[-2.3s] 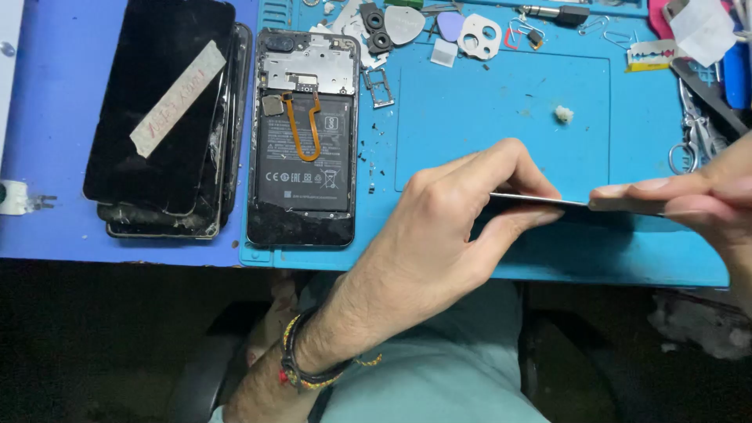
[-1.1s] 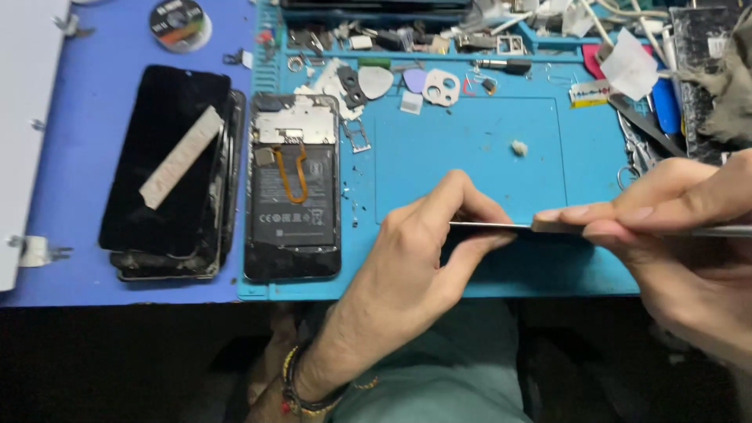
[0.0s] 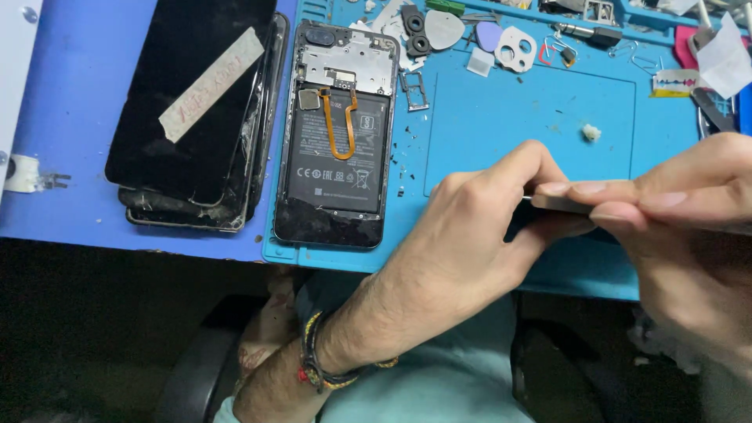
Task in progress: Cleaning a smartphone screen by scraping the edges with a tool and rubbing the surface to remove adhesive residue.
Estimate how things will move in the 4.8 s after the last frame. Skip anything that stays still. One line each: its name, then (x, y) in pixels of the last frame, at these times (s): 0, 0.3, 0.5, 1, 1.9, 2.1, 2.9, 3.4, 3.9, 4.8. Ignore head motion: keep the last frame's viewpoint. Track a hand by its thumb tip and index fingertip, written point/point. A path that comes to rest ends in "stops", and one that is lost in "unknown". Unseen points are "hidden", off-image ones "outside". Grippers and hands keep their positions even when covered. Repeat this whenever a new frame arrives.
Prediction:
black smartphone display panel: (593, 230) (586, 230) (582, 234) (584, 234) (697, 214) outside outside outside outside (648, 250)
metal scraper tool: (711, 227) (697, 228) (688, 229) (694, 232) outside outside outside outside outside outside
left hand: (574, 218)/(551, 206) (569, 218)/(544, 205) (562, 223)/(548, 201) (566, 222)/(546, 204) (685, 200)/(670, 72) outside outside outside outside (596, 246)/(549, 216)
right hand: (612, 203)/(663, 206) (609, 200)/(655, 194) (610, 208)/(651, 197) (601, 204)/(653, 204) outside/(711, 204) outside outside outside outside outside

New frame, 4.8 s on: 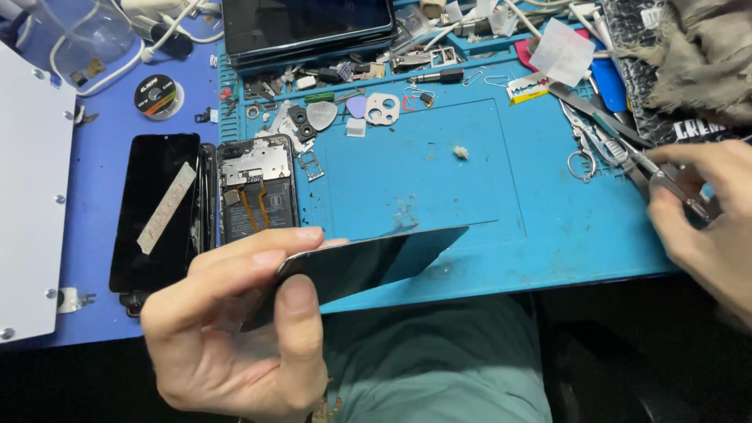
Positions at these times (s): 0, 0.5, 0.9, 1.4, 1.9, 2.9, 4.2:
black smartphone display panel: (358, 266) (326, 260) (442, 253) (534, 224) (428, 184) (462, 234) (435, 241)
metal scraper tool: (658, 174) (612, 197) stops
left hand: (297, 275)/(253, 266) (262, 266)/(161, 224) (394, 249)/(359, 192) (506, 338)/(431, 336) (295, 339)/(242, 362) (462, 286)/(436, 190) (465, 295)/(445, 188)
right hand: (659, 182)/(647, 157) (695, 158)/(669, 156) (577, 198)/(629, 173) (582, 197)/(605, 112) (434, 133)/(407, 140) (563, 255)/(558, 175) (481, 280)/(479, 186)

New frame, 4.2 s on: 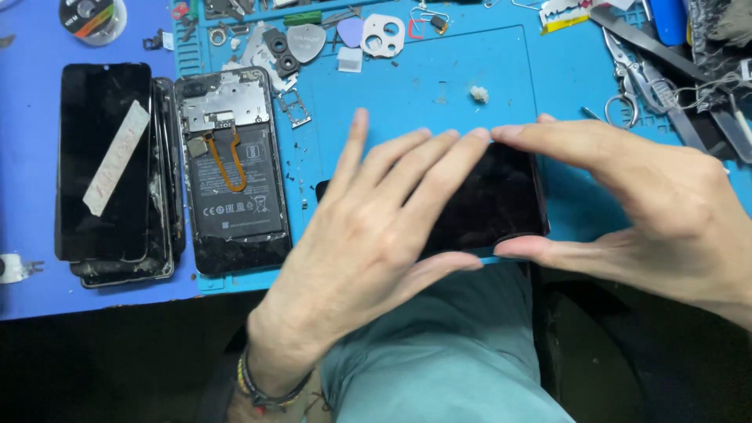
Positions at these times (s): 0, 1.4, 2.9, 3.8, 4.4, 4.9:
black smartphone display panel: (456, 202) (455, 194) (448, 191) (436, 188) stops
small whitish adhesive wad: (478, 94) (478, 94) (478, 94) (478, 94) (509, 132) (535, 164)
left hand: (487, 266)/(477, 135) (494, 245)/(487, 138) (507, 240)/(505, 162) (505, 205)/(500, 216) (491, 205)/(488, 210) (495, 201)/(495, 199)
right hand: (506, 249)/(516, 135) (566, 217)/(498, 205) (557, 202)/(539, 163) (606, 144)/(597, 134) (545, 69)/(536, 58) (539, 162)/(538, 133)

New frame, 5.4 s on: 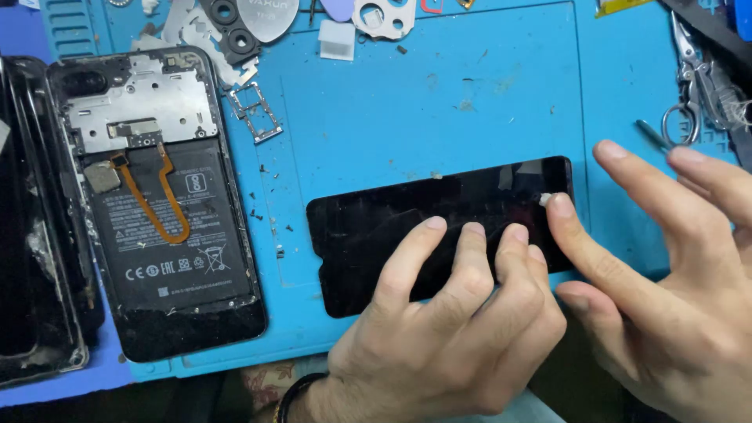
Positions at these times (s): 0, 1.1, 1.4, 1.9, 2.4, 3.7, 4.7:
small whitish adhesive wad: (546, 200) (537, 188) (534, 189) (531, 180) (528, 171) (550, 232) hidden
left hand: (541, 281)/(527, 266) (535, 283)/(525, 279) (530, 267)/(522, 278) (536, 281)/(527, 274) (533, 278)/(528, 269) (538, 287)/(528, 292) (544, 294)/(516, 306)
right hand: (577, 286)/(550, 206) (569, 263)/(548, 194) (579, 259)/(545, 189) (556, 221)/(534, 156) (542, 216)/(528, 144) (604, 337)/(555, 245) (523, 255)/(527, 186)

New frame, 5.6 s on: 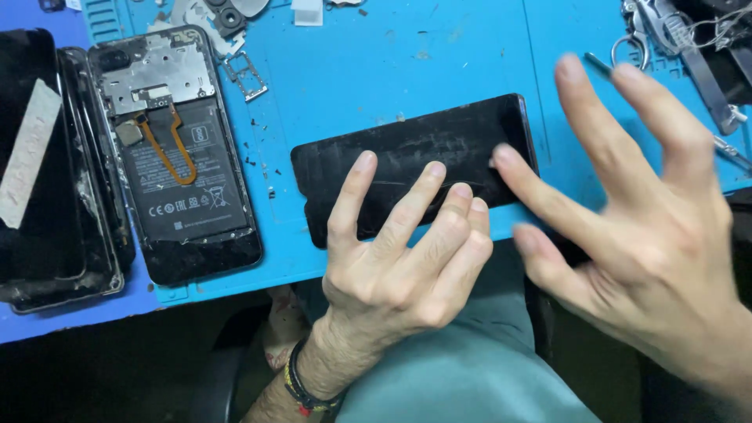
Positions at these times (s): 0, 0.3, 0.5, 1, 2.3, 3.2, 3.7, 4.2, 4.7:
small whitish adhesive wad: (493, 161) (512, 176) (496, 157) (491, 156) hidden (560, 183) (487, 182) (485, 178) (464, 176)
left hand: (478, 199)/(471, 222) (473, 200)/(467, 222) (478, 207)/(472, 227) (473, 205)/(464, 223) (472, 203)/(467, 226) (471, 206)/(473, 224) (422, 237)/(429, 230) (393, 226)/(382, 253) (399, 222)/(391, 247)
right hand: (516, 221)/(502, 160) (526, 261)/(527, 184) (485, 224)/(496, 132) (497, 223)/(492, 131) (487, 213)/(475, 141) (606, 230)/(570, 184) (511, 237)/(475, 189) (531, 237)/(483, 182) (481, 243)/(436, 180)

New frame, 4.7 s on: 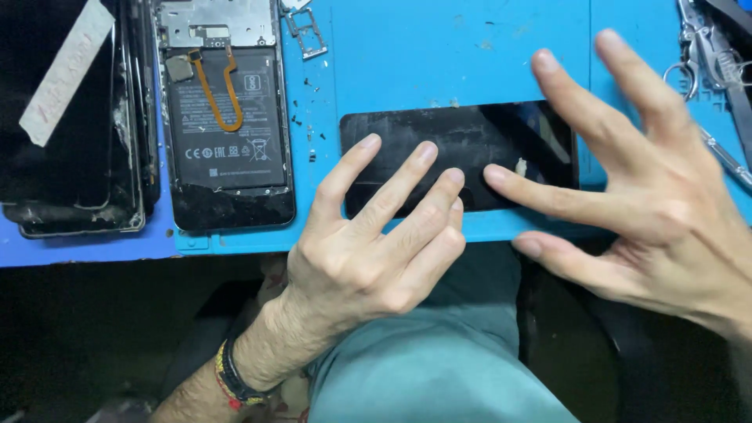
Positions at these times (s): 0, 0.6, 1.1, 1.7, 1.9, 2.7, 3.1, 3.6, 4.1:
small whitish adhesive wad: (521, 168) (566, 173) (510, 151) (491, 140) (495, 146) (501, 158) hidden hidden hidden
right hand: (523, 237)/(492, 167) (607, 212)/(579, 160) (507, 230)/(487, 151) (477, 190)/(488, 106) (494, 212)/(503, 139) (518, 230)/(509, 154) (479, 174)/(484, 102) (477, 173)/(482, 97) (494, 213)/(491, 122)

